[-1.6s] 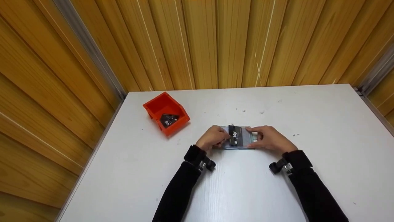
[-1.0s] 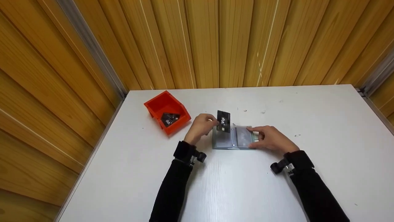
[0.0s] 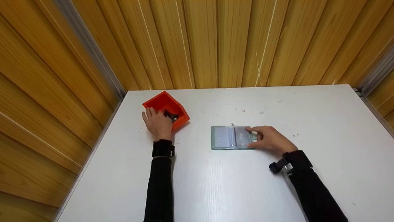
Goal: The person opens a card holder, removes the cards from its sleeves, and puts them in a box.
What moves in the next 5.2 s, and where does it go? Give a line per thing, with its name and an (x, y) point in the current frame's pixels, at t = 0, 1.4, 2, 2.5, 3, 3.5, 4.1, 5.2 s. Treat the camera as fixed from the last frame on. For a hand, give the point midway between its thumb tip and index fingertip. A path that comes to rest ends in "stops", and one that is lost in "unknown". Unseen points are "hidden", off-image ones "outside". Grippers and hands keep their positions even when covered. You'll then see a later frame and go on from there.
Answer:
left hand: (165, 117) (227, 138) (226, 137) (225, 135) (223, 137) (237, 139) (238, 137) (238, 143)
right hand: (250, 139) (250, 139) (245, 145) (238, 141) (249, 139) stops

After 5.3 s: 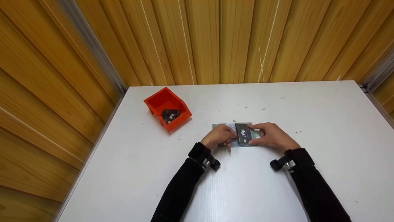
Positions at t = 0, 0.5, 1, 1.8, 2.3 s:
black VIP card: (243, 134) (244, 134) (244, 134) (230, 130) (193, 98)
left hand: (240, 140) (240, 137) (242, 139) (228, 132) (192, 102)

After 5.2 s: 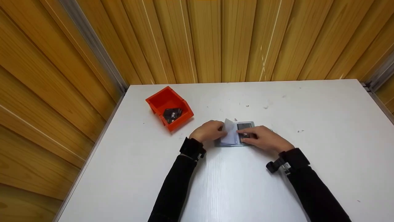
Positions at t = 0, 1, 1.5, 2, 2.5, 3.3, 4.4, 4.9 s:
black VIP card: (245, 131) (245, 131) (245, 131) (245, 131) (245, 133) (242, 132) (237, 132) (225, 123)
left hand: (227, 136) (235, 131) (240, 134) (241, 131) (243, 138) (239, 136) (234, 136) (221, 127)
right hand: (244, 138) (253, 136) stops

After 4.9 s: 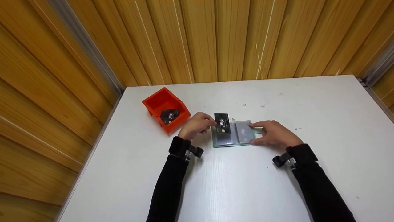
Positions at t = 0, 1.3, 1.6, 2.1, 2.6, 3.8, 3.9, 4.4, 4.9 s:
black VIP card: (222, 123) (171, 115) stops
left hand: (219, 127) (168, 111) (169, 111) (177, 106) (232, 139) (226, 127) (226, 126) (225, 130) (241, 134)

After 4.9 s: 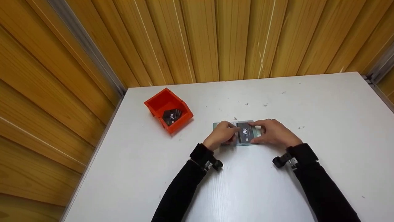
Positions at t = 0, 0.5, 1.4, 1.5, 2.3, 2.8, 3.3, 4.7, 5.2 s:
black VIP card: (245, 132) (245, 132) (245, 132) (245, 132) (230, 128) (177, 105) (174, 112) stops
left hand: (243, 134) (240, 131) (243, 139) (242, 138) (227, 133) (178, 109) (169, 117) (228, 141) (228, 141)

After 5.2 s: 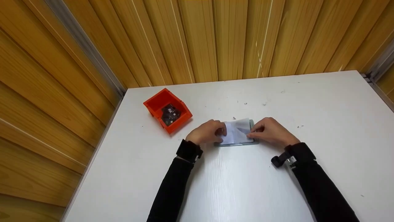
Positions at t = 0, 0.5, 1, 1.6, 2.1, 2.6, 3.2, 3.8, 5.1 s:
black VIP card: hidden (245, 132) (245, 132) (245, 132) (245, 132) (245, 131) (241, 132) (228, 127) (172, 109)
left hand: (227, 140) (226, 133) (225, 129) (232, 132) (242, 134) (242, 140) (238, 139) (226, 133) (169, 111)
right hand: (253, 140) (243, 137) (253, 134) stops

